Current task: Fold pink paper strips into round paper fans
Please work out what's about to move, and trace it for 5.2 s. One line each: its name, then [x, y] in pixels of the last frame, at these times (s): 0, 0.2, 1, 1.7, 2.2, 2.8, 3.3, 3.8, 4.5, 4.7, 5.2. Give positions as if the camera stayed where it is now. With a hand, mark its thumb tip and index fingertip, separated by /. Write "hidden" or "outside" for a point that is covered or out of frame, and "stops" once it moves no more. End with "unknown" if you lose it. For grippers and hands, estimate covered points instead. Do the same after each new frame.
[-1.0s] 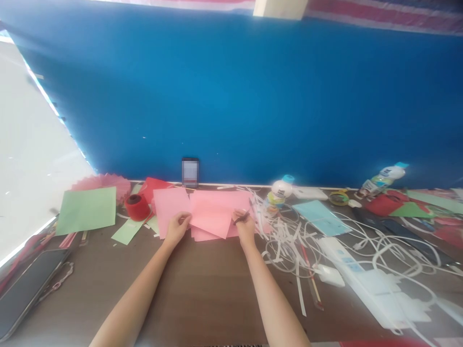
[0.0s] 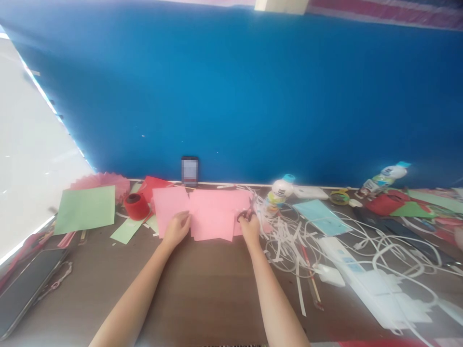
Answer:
black-handled scissors: [244, 214] [242, 212] [232, 216] [243, 210] [243, 216] [247, 215] [245, 213] [251, 216] stops
small pink paper sheet: [213, 220] [216, 228] [216, 228] [216, 228] [210, 227] [222, 240] [218, 238] [216, 228] [208, 220] [206, 227] [210, 220]
pale pink paper sheet: [170, 204] [171, 205] [187, 204] [175, 206] [171, 204] stops
left hand: [188, 217]/[191, 215] [176, 215]/[174, 206] [180, 210]/[179, 201] [174, 214]/[173, 201] [199, 228]/[201, 223] [212, 246]/[215, 233] [207, 236]/[208, 227] [205, 226]/[197, 210] [194, 216]/[195, 215] [194, 217]/[196, 217] [197, 230]/[202, 215]
right hand: [240, 215]/[243, 216] [236, 214]/[238, 212] [225, 215]/[225, 211] [238, 214]/[240, 213] [251, 220]/[250, 219] [253, 219]/[255, 222] [247, 216]/[246, 218] [226, 216]/[226, 217] [224, 218]/[224, 212] [226, 222]/[220, 211] [230, 225]/[220, 219]

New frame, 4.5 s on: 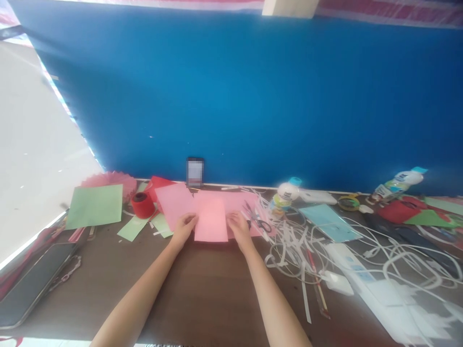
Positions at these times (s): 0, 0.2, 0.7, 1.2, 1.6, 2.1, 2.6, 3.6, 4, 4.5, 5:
left hand: [198, 217]/[199, 216] [198, 217]/[200, 217] [200, 230]/[206, 215] [198, 220]/[202, 217] [196, 219]/[199, 215] [198, 219]/[200, 220] [198, 216]/[198, 214] [199, 215]/[199, 215] [198, 216]/[200, 217] [203, 219]/[204, 220] [206, 224]/[209, 224]
right hand: [228, 219]/[228, 213] [230, 224]/[223, 213] [234, 226]/[224, 221] [231, 224]/[225, 218] [230, 224]/[228, 215] [226, 220]/[225, 221] [223, 218]/[230, 228] [224, 220]/[224, 218] stops

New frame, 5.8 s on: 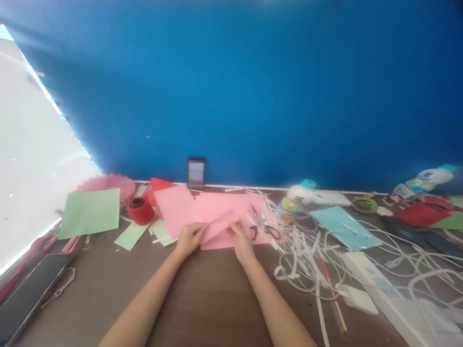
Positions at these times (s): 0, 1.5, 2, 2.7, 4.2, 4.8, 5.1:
small pink paper sheet: [219, 227] [219, 233] [220, 234] [220, 233] [220, 226] [212, 223] [212, 217]
left hand: [206, 227]/[208, 235] [208, 228]/[210, 232] [208, 229]/[209, 239] [208, 228]/[207, 240] [209, 229]/[214, 227] [207, 225]/[209, 230] [208, 227]/[209, 228]
right hand: [231, 222]/[233, 221] [233, 221]/[235, 218] [234, 220]/[233, 218] [237, 219]/[235, 227] [218, 229]/[221, 231] stops

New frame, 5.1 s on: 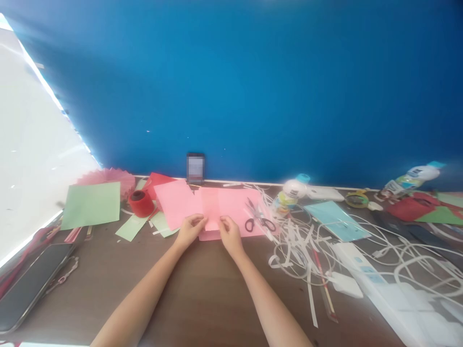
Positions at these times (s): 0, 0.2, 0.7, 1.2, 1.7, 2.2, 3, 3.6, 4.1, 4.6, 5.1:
black-handled scissors: [257, 218] [257, 218] [254, 214] [245, 213] [209, 224] [210, 224] [210, 224] [209, 223] [207, 221] [208, 220] [231, 213]
small pink paper sheet: [211, 210] [209, 212] [195, 208] [186, 211] [183, 211] stops
left hand: [207, 220]/[207, 221] [207, 220]/[207, 222] [201, 214]/[203, 221] [199, 215]/[199, 218] [196, 213]/[196, 218] [198, 213]/[199, 220] [197, 213]/[197, 222] [197, 213]/[196, 222] [196, 213]/[195, 221] stops
right hand: [219, 220]/[218, 222] [219, 221]/[216, 222] [255, 221]/[258, 219] [243, 215]/[243, 208] [204, 231]/[210, 226] [208, 231]/[208, 226] [207, 234]/[209, 232] [207, 233]/[208, 231] [206, 232]/[206, 229] [207, 230]/[207, 226] [226, 218]/[227, 213]

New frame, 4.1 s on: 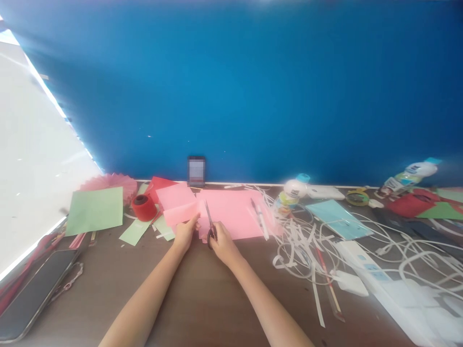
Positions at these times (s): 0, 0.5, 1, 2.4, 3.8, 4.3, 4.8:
black-handled scissors: [211, 224] [212, 222] [234, 214] [252, 219] stops
small pink paper sheet: [185, 213] [185, 212] [185, 212] [216, 228] [215, 228] [212, 225] [215, 235]
left hand: [198, 215]/[198, 224] [198, 215]/[197, 224] [197, 214]/[197, 220] [208, 221]/[210, 225] [208, 222]/[207, 222] [206, 221]/[204, 223] [209, 225]/[206, 233]
right hand: [209, 234]/[209, 231] [210, 233]/[210, 228] [228, 219]/[230, 215] [219, 224]/[219, 227] [216, 225]/[221, 231] [220, 223]/[219, 228] [218, 225]/[224, 233]

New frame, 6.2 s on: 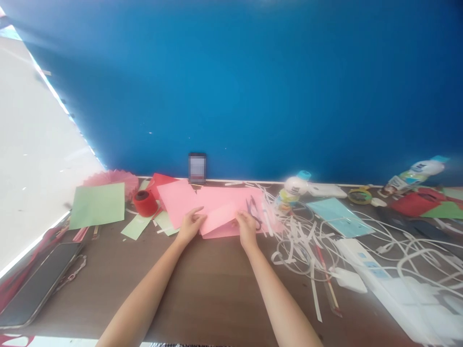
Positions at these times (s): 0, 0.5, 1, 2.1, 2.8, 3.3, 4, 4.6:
left hand: [205, 216]/[204, 208] [201, 216]/[203, 212] [203, 219]/[205, 215] [205, 217]/[205, 216] [202, 212]/[201, 212] [208, 217]/[209, 213] [212, 221]/[214, 225] [205, 218]/[206, 222]
right hand: [237, 211]/[234, 216] [236, 212]/[238, 209] [231, 218]/[231, 209] [229, 215]/[231, 218] [228, 214]/[229, 213] [228, 215]/[230, 215] [228, 215]/[231, 216] [245, 208]/[243, 210]

